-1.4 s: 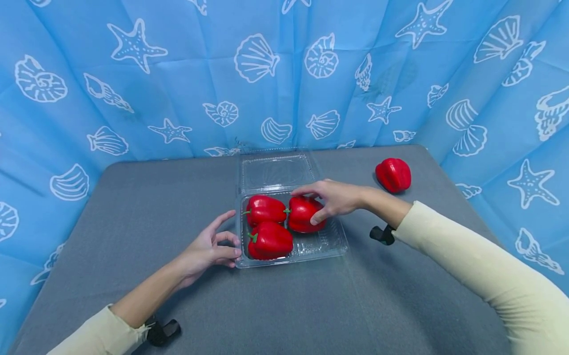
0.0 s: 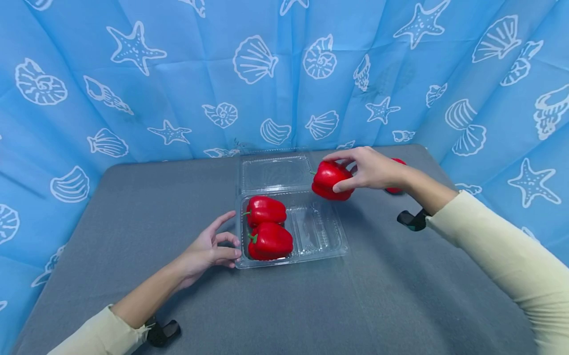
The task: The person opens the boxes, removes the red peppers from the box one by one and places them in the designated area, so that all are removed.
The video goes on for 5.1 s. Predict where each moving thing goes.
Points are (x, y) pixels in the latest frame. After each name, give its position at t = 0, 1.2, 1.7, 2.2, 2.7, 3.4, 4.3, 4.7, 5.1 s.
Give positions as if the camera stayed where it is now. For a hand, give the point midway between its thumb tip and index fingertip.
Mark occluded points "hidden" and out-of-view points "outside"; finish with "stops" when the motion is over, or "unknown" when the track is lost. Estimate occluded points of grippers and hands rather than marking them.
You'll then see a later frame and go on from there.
red bell pepper: (333, 180) (364, 163) (363, 173) (362, 177) stops
right hand: (335, 176) (370, 156) (369, 166) (368, 171) (366, 167) (327, 169) (293, 223) (285, 230) (280, 232)

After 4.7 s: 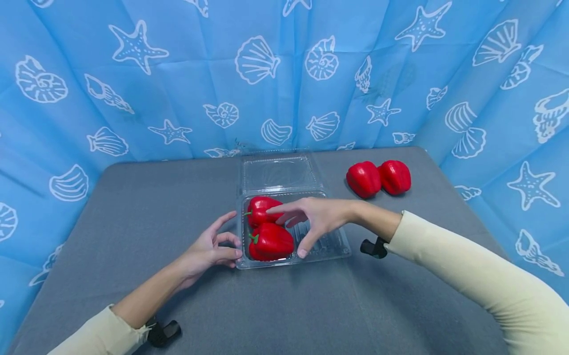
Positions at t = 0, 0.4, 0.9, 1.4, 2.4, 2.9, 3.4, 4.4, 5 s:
red bell pepper: (271, 243) (271, 243) (271, 243) (271, 242) (272, 240) (273, 240) (288, 233) (345, 205) (386, 205)
right hand: (286, 231) (281, 233) (278, 239) (277, 240) (277, 238) (280, 235) (294, 229) (351, 202) (395, 201)

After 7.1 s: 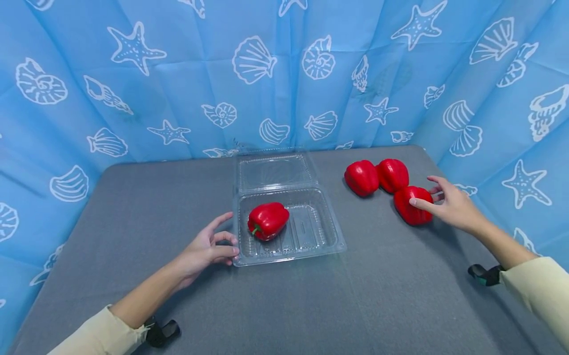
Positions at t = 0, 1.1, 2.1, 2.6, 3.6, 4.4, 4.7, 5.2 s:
red bell pepper: (269, 221) (269, 221) (269, 221) (265, 224) (266, 227) (272, 219) (284, 211) (310, 206)
right hand: (425, 189) (340, 178) (288, 210) (276, 219) (272, 226) (274, 217) (285, 208) (311, 202)

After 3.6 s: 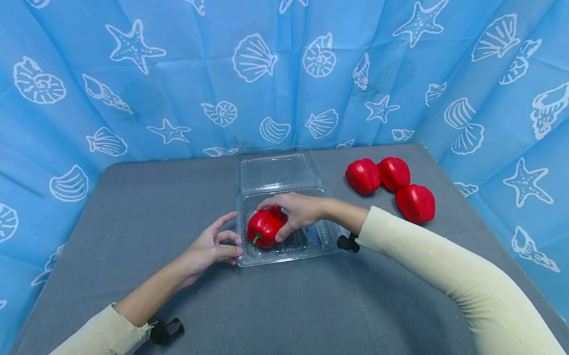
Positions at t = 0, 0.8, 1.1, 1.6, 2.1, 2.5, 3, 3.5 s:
red bell pepper: (268, 227) (273, 219) (286, 210) (312, 204) (330, 200) (353, 192) (376, 196) (381, 207)
right hand: (273, 225) (275, 216) (287, 207) (313, 201) (332, 196) (357, 188) (379, 192) (385, 203)

